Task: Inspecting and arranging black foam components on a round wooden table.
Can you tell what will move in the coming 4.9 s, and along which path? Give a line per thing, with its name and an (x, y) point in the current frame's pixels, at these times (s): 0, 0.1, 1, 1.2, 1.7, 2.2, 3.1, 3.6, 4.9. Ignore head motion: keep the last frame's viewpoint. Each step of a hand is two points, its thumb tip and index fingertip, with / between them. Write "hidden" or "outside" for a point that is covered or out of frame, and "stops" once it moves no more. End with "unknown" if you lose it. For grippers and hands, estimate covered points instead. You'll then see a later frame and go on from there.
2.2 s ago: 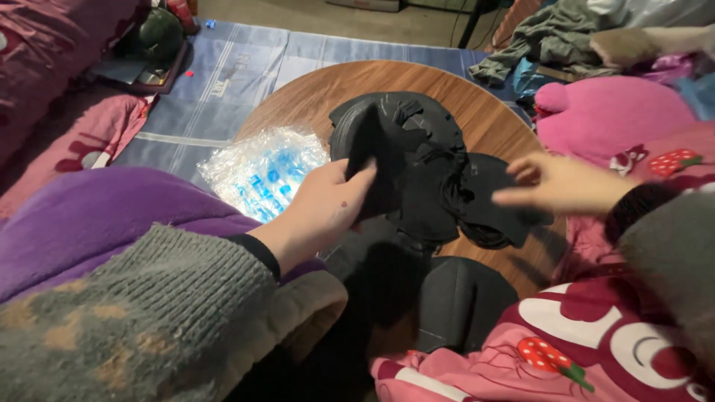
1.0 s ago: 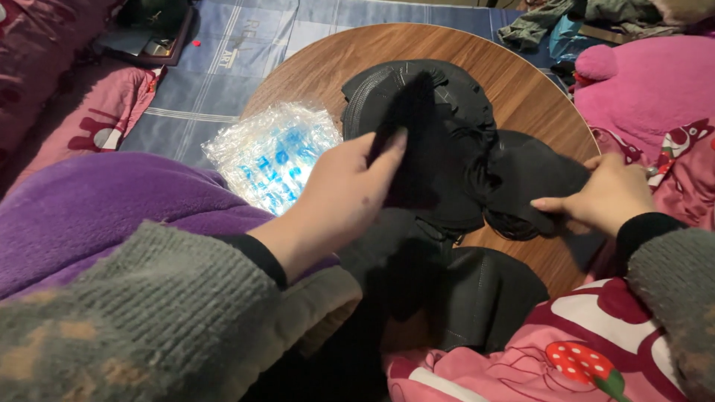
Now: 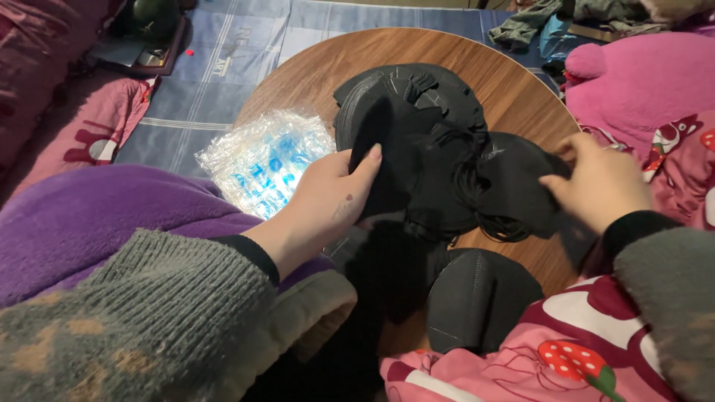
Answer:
stack of black foam pieces: (382, 160) (384, 161) (381, 160) (382, 160) (390, 163) (393, 141) (421, 204) (420, 194) (400, 170)
black foam piece: (520, 184) (520, 184) (519, 179) (519, 180) (509, 161) (452, 169) hidden hidden hidden
black foam piece: hidden hidden hidden hidden hidden hidden (556, 169) (556, 169) (514, 177)
left hand: (379, 146)/(370, 192) (380, 147)/(372, 192) (381, 149)/(370, 193) (382, 150)/(369, 195) (392, 155)/(362, 196) (408, 154)/(410, 187) (441, 186)/(441, 214) (418, 162)/(423, 204) (405, 141)/(404, 172)
right hand: (543, 182)/(560, 160) (527, 190)/(551, 165) (511, 202)/(545, 172) (511, 203)/(540, 178) (518, 133)/(525, 129) (478, 148)/(480, 135) (425, 167)/(413, 128) (436, 187)/(436, 131) (508, 191)/(517, 184)

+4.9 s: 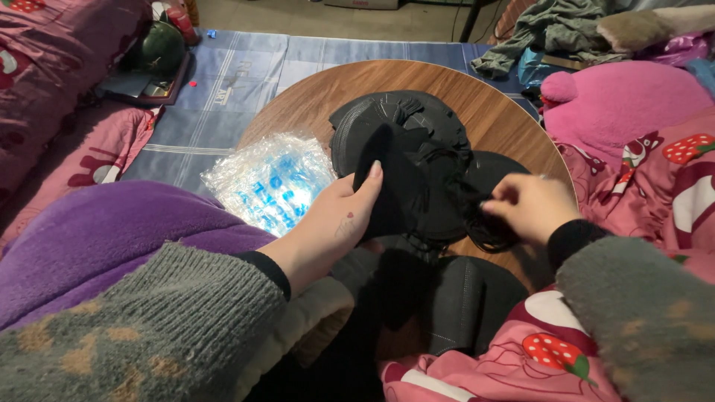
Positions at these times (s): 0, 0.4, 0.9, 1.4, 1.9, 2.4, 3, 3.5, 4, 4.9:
stack of black foam pieces: (387, 184) (383, 190) (385, 193) (395, 190) (406, 191) (390, 177) (391, 161) (393, 162) (408, 201) (404, 182)
black foam piece: (494, 192) (475, 190) (433, 190) (413, 189) (423, 190) (490, 126) (438, 227) (424, 197) (414, 201) (408, 185)
left hand: (389, 157)/(390, 187) (375, 162)/(397, 196) (369, 155)/(401, 198) (391, 171)/(401, 200) (408, 169)/(413, 198) (360, 137)/(401, 194) (361, 135)/(421, 177) (360, 136)/(429, 170) (416, 185)/(423, 207) (394, 158)/(419, 179)
right hand: (490, 205)/(498, 198) (494, 160)/(510, 169) (442, 177)/(451, 174) (427, 202)/(427, 194) (431, 171)/(414, 177) (517, 115)/(491, 109) (446, 188)/(420, 168) (441, 163)/(451, 163) (430, 169)/(434, 138) (425, 180)/(437, 148)

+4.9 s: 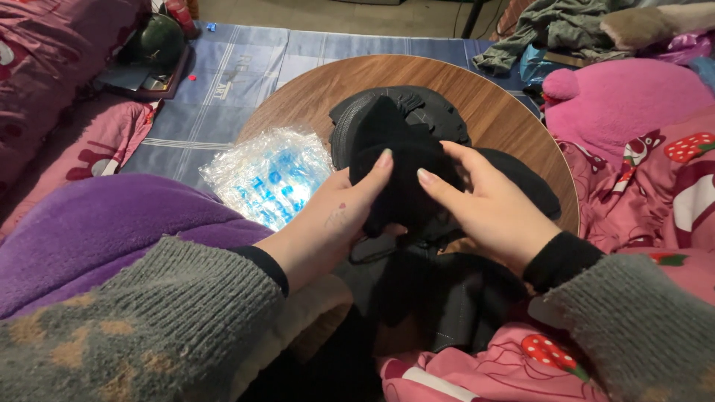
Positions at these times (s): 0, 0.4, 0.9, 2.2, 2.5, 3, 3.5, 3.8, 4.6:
stack of black foam pieces: (402, 179) (400, 195) (399, 179) (417, 214) (419, 215) (418, 211) (424, 215) (425, 211) (416, 212)
left hand: (392, 154)/(417, 176) (399, 163)/(419, 172) (372, 138)/(414, 163) (419, 187)/(398, 223) (404, 160)/(427, 208) (402, 152)/(437, 204) (424, 174)/(439, 214) (426, 201)/(422, 220) (423, 193)/(417, 226)
right hand: (424, 176)/(436, 144) (430, 183)/(441, 141) (443, 160)/(454, 155) (429, 193)/(427, 156) (438, 176)/(435, 170) (438, 167)/(430, 157) (436, 163)/(437, 149) (436, 164)/(435, 152) (431, 165)/(420, 158)

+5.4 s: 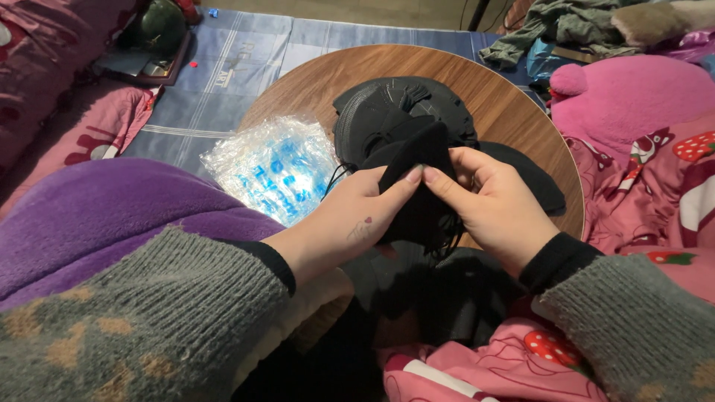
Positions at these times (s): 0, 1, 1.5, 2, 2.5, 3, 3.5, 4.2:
stack of black foam pieces: (420, 188) (420, 186) (420, 185) (420, 184) (419, 182) (422, 184) (419, 170) (424, 150)
black foam piece: (523, 176) (523, 176) (523, 176) (523, 176) (523, 176) (523, 176) (508, 185) (500, 191)
left hand: (423, 170)/(417, 206) (422, 169)/(413, 206) (423, 167)/(414, 206) (422, 167)/(413, 204) (423, 164)/(404, 206) (424, 169)/(405, 210) (412, 175)/(420, 171) (410, 169)/(421, 156)
right hand: (427, 173)/(416, 163) (426, 176)/(417, 166) (431, 169)/(416, 164) (434, 167)/(422, 168) (435, 165)/(421, 164) (439, 157)/(430, 171) (445, 171)/(443, 151) (510, 208)/(548, 190)

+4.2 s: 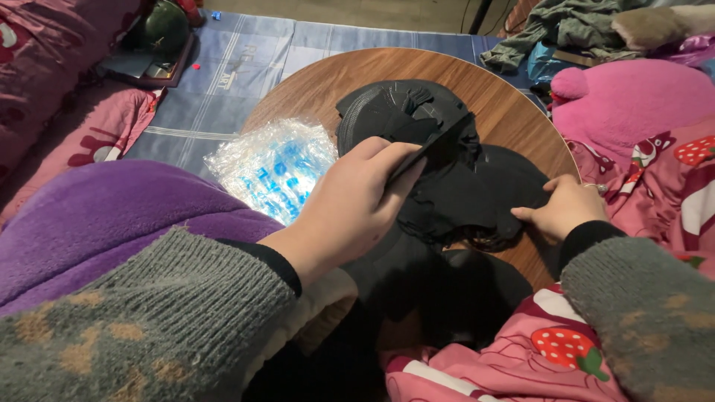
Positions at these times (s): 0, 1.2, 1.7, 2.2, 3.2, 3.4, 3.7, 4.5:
stack of black foam pieces: (430, 151) (396, 163) (409, 147) (410, 156) (409, 154) (406, 155) (403, 151) (401, 164)
black foam piece: (503, 192) (545, 90) (448, 187) (438, 195) (432, 199) (422, 202) (405, 223) (401, 238)
left hand: (417, 169)/(426, 156) (392, 133)/(411, 169) (413, 136)/(445, 189) (429, 154)/(447, 196) (418, 144)/(442, 189) (400, 130)/(437, 179) (366, 123)/(416, 155) (379, 133)/(416, 175)
right hand: (513, 210)/(551, 192) (593, 59)/(571, 47) (469, 136)/(461, 128) (448, 139)/(449, 135) (445, 142)/(443, 143) (439, 146)/(438, 150) (420, 165)/(418, 171) (408, 181)/(406, 189)

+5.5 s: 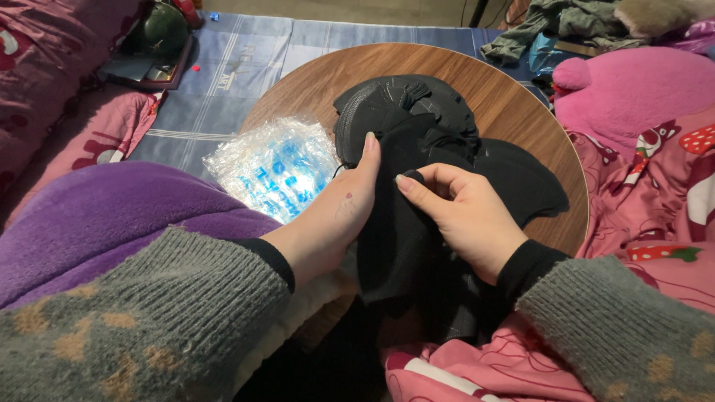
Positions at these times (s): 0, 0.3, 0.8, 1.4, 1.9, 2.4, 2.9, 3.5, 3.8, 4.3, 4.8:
stack of black foam pieces: (395, 162) (396, 162) (397, 160) (398, 160) (402, 163) (401, 164) (402, 167) (405, 173) stops
black foam piece: (397, 237) (397, 237) (397, 237) (397, 238) (398, 242) (398, 243) (397, 245) (397, 253) stops
left hand: (381, 124)/(404, 172) (387, 119)/(402, 173) (387, 110)/(402, 167) (396, 117)/(410, 168) (405, 142)/(419, 201) (397, 139)/(416, 197) (408, 144)/(412, 198) (412, 157)/(405, 204) (411, 161)/(402, 200) (414, 160)/(401, 195) (437, 164)/(400, 194)
right hand: (404, 180)/(399, 185) (402, 180)/(398, 185) (404, 177)/(401, 181) (404, 178)/(401, 182) (397, 192)/(393, 193) (398, 192)/(392, 194) (397, 198)/(390, 199) (392, 204)/(389, 207) (389, 207)/(387, 210) (392, 208)/(393, 215) (391, 212)/(387, 214)

